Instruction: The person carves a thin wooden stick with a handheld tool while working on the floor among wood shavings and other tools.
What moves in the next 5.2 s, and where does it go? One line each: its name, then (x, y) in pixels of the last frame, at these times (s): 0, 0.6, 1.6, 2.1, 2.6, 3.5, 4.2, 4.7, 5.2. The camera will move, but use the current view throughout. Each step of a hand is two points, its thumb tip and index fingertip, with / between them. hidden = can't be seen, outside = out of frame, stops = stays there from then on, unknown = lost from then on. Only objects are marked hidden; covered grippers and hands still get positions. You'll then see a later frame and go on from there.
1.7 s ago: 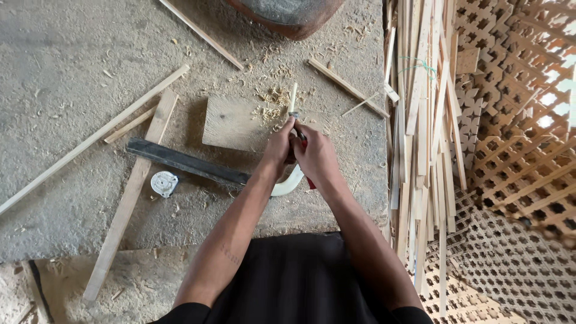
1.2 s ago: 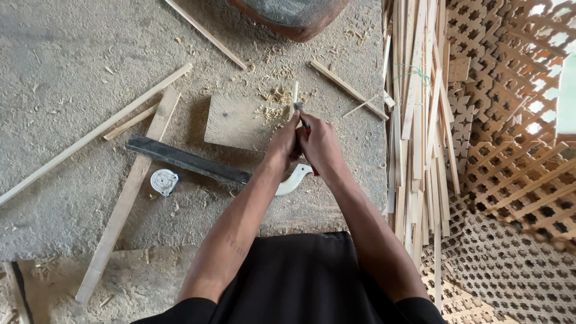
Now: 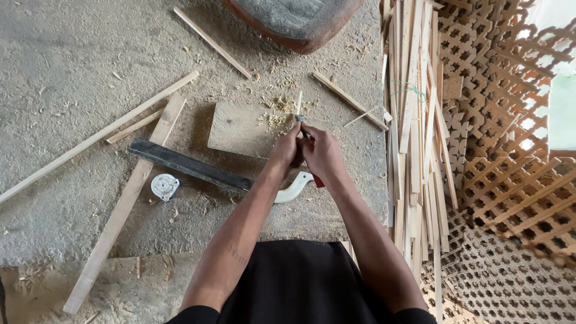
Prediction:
red-handled chisel: (307, 144) (309, 133) (314, 154) (311, 152) (309, 148) (310, 157) (311, 148) (314, 152) (310, 151)
left hand: (304, 123)/(303, 147) (299, 126)/(288, 139) (294, 133)/(298, 144) (302, 131)/(304, 149) (300, 130)/(303, 156) (300, 133)/(301, 153) (303, 134)/(304, 160) (299, 133)/(297, 146) (300, 129)/(297, 148)
right hand: (303, 143)/(300, 128) (298, 133)/(298, 119) (309, 152)/(302, 134) (305, 153)/(300, 136) (304, 147)/(301, 131) (303, 159)/(296, 144) (305, 147)/(302, 132) (306, 150)/(301, 135) (305, 152)/(298, 135)

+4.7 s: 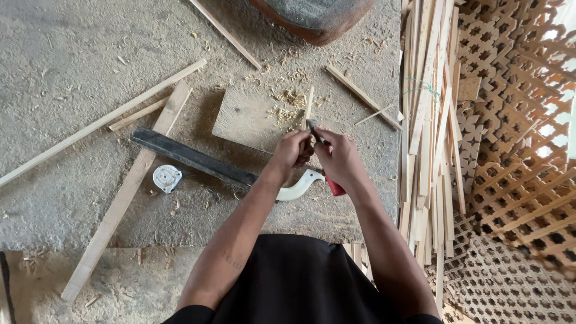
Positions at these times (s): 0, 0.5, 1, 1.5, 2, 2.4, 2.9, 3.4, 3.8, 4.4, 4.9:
red-handled chisel: (324, 151) (319, 150) (317, 144) (320, 148) (321, 148) (319, 146) (320, 139) (322, 145) (323, 143) (323, 136) (327, 149)
left hand: (309, 129)/(306, 143) (309, 126)/(305, 145) (309, 126)/(311, 153) (306, 130)/(307, 146) (311, 123)/(305, 144) (310, 127)/(310, 153) (311, 126)/(308, 150) (307, 123)/(308, 148) (317, 129)/(320, 151) (314, 125)/(313, 156) (310, 133)/(315, 145)
right hand: (316, 148)/(311, 132) (314, 150)/(308, 132) (313, 142)/(308, 125) (308, 147)/(305, 132) (315, 146)/(309, 129) (315, 141)/(310, 123) (314, 138)/(312, 122) (318, 139)/(315, 125) (318, 141)/(314, 125) (319, 133)/(316, 117) (319, 144)/(316, 127)

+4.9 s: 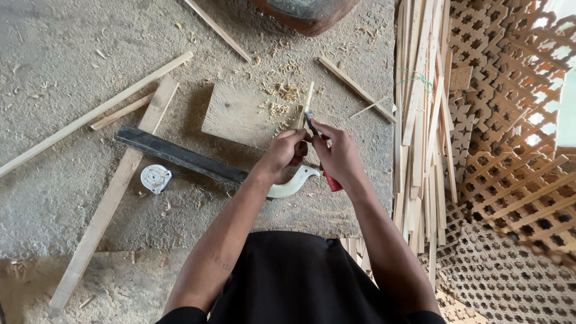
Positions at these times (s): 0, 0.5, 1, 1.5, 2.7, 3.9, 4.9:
red-handled chisel: (321, 146) (314, 157) (312, 153) (312, 149) (311, 149) (316, 161) (313, 147)
left hand: (304, 129)/(309, 141) (303, 133)/(298, 165) (303, 133)/(301, 163) (295, 124)/(295, 156) (302, 129)/(306, 160) (308, 129)/(303, 151) (301, 127)/(303, 152)
right hand: (313, 140)/(309, 123) (306, 155)/(302, 137) (308, 150)/(305, 132) (306, 145)/(302, 126) (305, 146)/(302, 127) (310, 156)/(304, 139) (308, 145)/(304, 128)

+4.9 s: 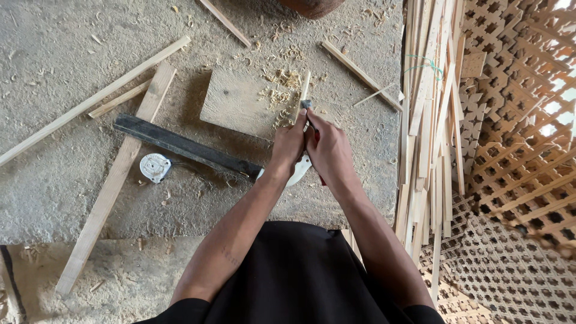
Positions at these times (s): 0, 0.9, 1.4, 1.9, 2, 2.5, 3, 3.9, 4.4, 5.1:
red-handled chisel: (314, 136) (314, 147) (314, 139) (315, 130) (316, 136) (316, 151) stops
left hand: (303, 115)/(305, 142) (298, 112)/(293, 133) (303, 108)/(298, 139) (301, 102)/(300, 133) (292, 107)/(293, 137) (299, 115)/(304, 138) (303, 112)/(301, 139) (297, 114)/(295, 133) stops
right hand: (309, 134)/(305, 116) (308, 144)/(300, 125) (307, 138)/(302, 119) (308, 128)/(303, 109) (308, 132)/(303, 114) (308, 150)/(300, 133) (306, 149)/(300, 132) (311, 147)/(302, 128) (309, 142)/(302, 122) (310, 145)/(299, 126)

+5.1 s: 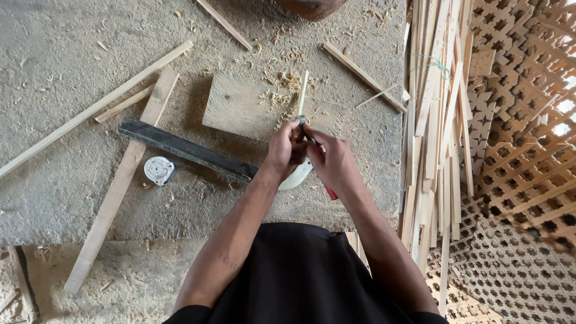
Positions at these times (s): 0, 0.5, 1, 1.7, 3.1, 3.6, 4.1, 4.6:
red-handled chisel: (318, 150) (316, 142) (313, 131) (316, 142) (315, 142) (316, 133) (315, 123) (316, 136)
left hand: (296, 119)/(294, 138) (299, 109)/(298, 138) (300, 104)/(307, 138) (306, 119)/(304, 147) (305, 121)/(312, 155) (303, 116)/(314, 151) (300, 115)/(301, 146) (302, 119)/(299, 149)
right hand: (310, 148)/(299, 129) (309, 139)/(300, 122) (309, 130)/(302, 109) (310, 138)/(303, 121) (310, 137)/(304, 120) (309, 131)/(304, 113) (312, 119)/(307, 102) (309, 135)/(306, 115)

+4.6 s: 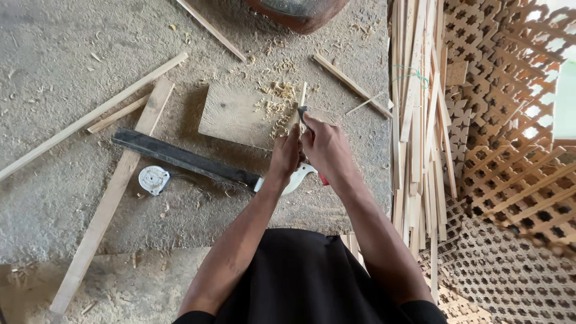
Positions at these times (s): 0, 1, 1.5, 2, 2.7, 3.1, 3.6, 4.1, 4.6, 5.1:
thin pale wooden stick: (301, 108) (299, 113) (300, 121) (299, 124) (299, 124) (305, 124) (305, 120) stops
red-handled chisel: (312, 140) (312, 118) (329, 169) (332, 186) (327, 192) (317, 176) (311, 170) (307, 169) stops
left hand: (297, 124)/(295, 152) (299, 124)/(302, 154) (305, 158)/(302, 161) (288, 188)/(286, 183) (278, 172)/(304, 106) (289, 165)/(314, 108) (289, 158)/(316, 106) (297, 167)/(313, 108) (297, 159)/(312, 107) (294, 159)/(313, 107)
right hand: (306, 138)/(302, 120) (308, 113)/(304, 100) (318, 164)/(321, 142) (326, 192)/(336, 162) (321, 194)/(328, 163) (312, 179)/(318, 150) (308, 171)/(310, 149) (301, 172)/(304, 149) stops

